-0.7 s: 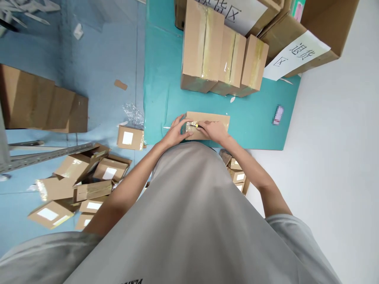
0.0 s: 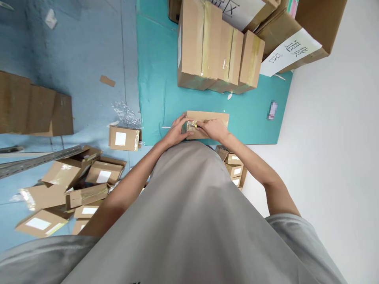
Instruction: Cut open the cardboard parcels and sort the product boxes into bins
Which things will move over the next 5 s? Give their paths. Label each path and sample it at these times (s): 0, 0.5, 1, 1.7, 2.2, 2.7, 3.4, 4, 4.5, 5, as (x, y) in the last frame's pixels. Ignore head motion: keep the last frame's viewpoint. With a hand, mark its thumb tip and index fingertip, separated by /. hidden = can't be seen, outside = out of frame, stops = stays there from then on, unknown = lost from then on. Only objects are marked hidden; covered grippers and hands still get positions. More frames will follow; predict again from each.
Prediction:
small taped cardboard parcel: (207, 125) (206, 125) (204, 124) (190, 123) (211, 117) (214, 121) (217, 121) (217, 121) (216, 121) (214, 121)
yellow and black utility knife: (199, 125) (203, 124) (215, 126) (229, 128) (245, 122) (241, 120) (210, 130) (210, 129) (208, 135) (238, 131)
left hand: (193, 134)/(192, 120) (194, 133)/(191, 120) (193, 131)/(189, 120) (170, 127)/(166, 119) (189, 126)/(187, 118) (199, 112)/(197, 107) (207, 114)/(206, 111) (206, 113)/(206, 110) (205, 113)/(203, 109) (208, 125)/(199, 108)

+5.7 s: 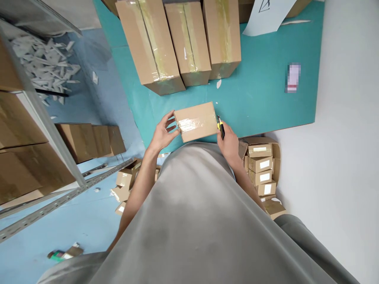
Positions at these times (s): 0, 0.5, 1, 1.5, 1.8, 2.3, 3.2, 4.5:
small taped cardboard parcel: (196, 122) (197, 124) (198, 121) (197, 120) (198, 123) (199, 127) (177, 126) (197, 121)
yellow and black utility knife: (221, 129) (222, 129) (221, 130) (219, 125) (219, 131) (218, 139) (215, 127) (186, 125)
left hand: (183, 130)/(175, 110) (185, 127)/(179, 108) (211, 131)/(215, 124) (211, 135)/(216, 122) (211, 134)/(216, 125) (213, 134)/(218, 126) (160, 134)/(165, 125) (180, 128)/(180, 121)
right hand: (220, 131)/(220, 121) (221, 130)/(221, 120) (220, 131)/(221, 120) (218, 131)/(221, 118) (219, 136)/(224, 126) (216, 143)/(223, 135) (210, 118)/(209, 123) (184, 126)/(185, 124)

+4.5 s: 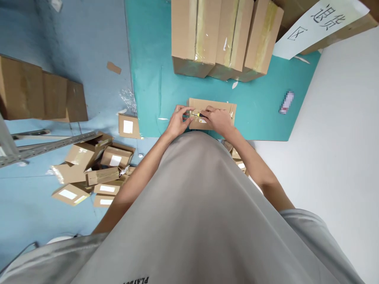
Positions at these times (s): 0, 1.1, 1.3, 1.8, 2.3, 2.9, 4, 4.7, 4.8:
small taped cardboard parcel: (212, 115) (211, 115) (211, 116) (210, 115) (209, 114) (198, 114) (238, 114) stops
yellow and black utility knife: (203, 116) (204, 114) (204, 113) (206, 113) (242, 119) (243, 120) (261, 121) (232, 125) (231, 124)
left hand: (193, 117)/(194, 110) (192, 117)/(192, 109) (192, 117)/(192, 108) (190, 118)/(191, 108) (189, 117)/(189, 107) (180, 114)/(173, 106) (226, 105)/(224, 95) (226, 109)/(224, 101) (226, 109)/(224, 102)
right hand: (203, 117)/(201, 115) (207, 114)/(201, 114) (206, 114)/(200, 114) (204, 113)/(199, 114) (233, 118)/(232, 120) (238, 120)/(234, 117) (256, 121)/(256, 120) (232, 128)/(228, 123) (232, 127)/(227, 123)

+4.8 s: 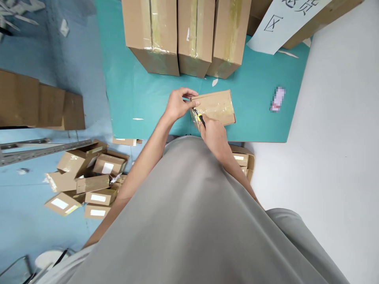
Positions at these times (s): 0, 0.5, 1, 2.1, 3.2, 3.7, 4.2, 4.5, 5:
small taped cardboard parcel: (213, 110) (214, 110) (214, 110) (209, 112) (210, 112) (213, 115) (212, 114) (218, 112) (200, 110)
yellow and black utility knife: (201, 119) (201, 124) (202, 122) (250, 118) (247, 137) (246, 130) (237, 130) (250, 121) (250, 121)
left hand: (198, 104)/(196, 96) (198, 105)/(195, 98) (198, 106)/(195, 100) (225, 118)/(229, 111) (226, 131)/(229, 112) (211, 117)/(210, 103) (178, 118)/(178, 116) (186, 111)/(187, 115) (174, 103)/(174, 107)
right hand: (201, 121)/(199, 118) (200, 123)/(198, 125) (201, 127)/(197, 129) (233, 120)/(230, 118) (237, 139)/(234, 139) (243, 124)/(248, 121) (238, 108)/(232, 110) (233, 106)/(236, 103) (228, 110)/(222, 113)

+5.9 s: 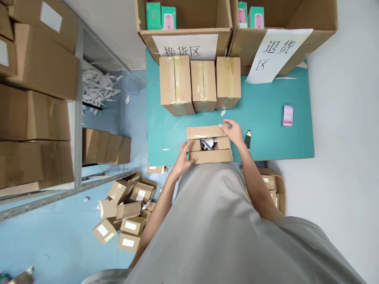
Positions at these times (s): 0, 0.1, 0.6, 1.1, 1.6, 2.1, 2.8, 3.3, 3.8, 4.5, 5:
crumpled white packing paper: (207, 144) (207, 144) (207, 144) (207, 144) (207, 144) (207, 144) (197, 131) (170, 133) (172, 137) stops
green and pink product box: hidden hidden hidden (214, 137) (214, 137) (214, 137) (214, 137) (201, 138) (207, 139) (209, 131) (206, 113)
left hand: (196, 159)/(193, 141) (197, 158)/(196, 138) (201, 152)/(194, 128) (206, 150)/(199, 124) (183, 145)/(179, 122) (194, 143)/(199, 135) (186, 136)/(189, 132) (174, 136)/(168, 131) (196, 140)/(201, 134) (197, 142)/(195, 126) (207, 134)/(199, 127)
right hand: (219, 124)/(222, 121) (218, 119)/(222, 113) (215, 130)/(215, 130) (220, 139)/(223, 127) (237, 138)/(241, 128) (224, 139)/(221, 136) (203, 134)/(205, 121) (207, 134)/(206, 132) (217, 139)/(213, 134) (230, 132)/(219, 119) (204, 82)/(198, 80)

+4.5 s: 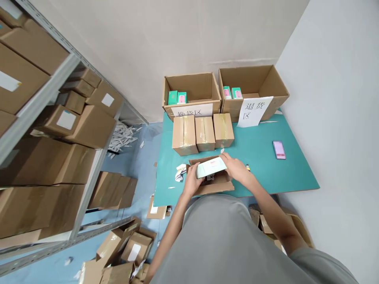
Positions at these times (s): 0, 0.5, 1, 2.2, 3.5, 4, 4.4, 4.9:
green and pink product box: (211, 166) (208, 152) (210, 147) (208, 147) (202, 148) (204, 147) stops
left hand: (202, 178)/(200, 163) (208, 169)/(203, 163) (197, 168)/(194, 163) (203, 171)/(202, 168) (205, 170)/(192, 163) (201, 170)/(198, 164) (208, 170)/(193, 161) (205, 172)/(201, 164)
right hand: (228, 166)/(218, 157) (204, 134)/(200, 133) (213, 131)/(215, 127) (214, 129)/(218, 123) (207, 134)/(210, 126) (206, 135)/(209, 121) (201, 138)/(207, 122) (204, 134)/(208, 121)

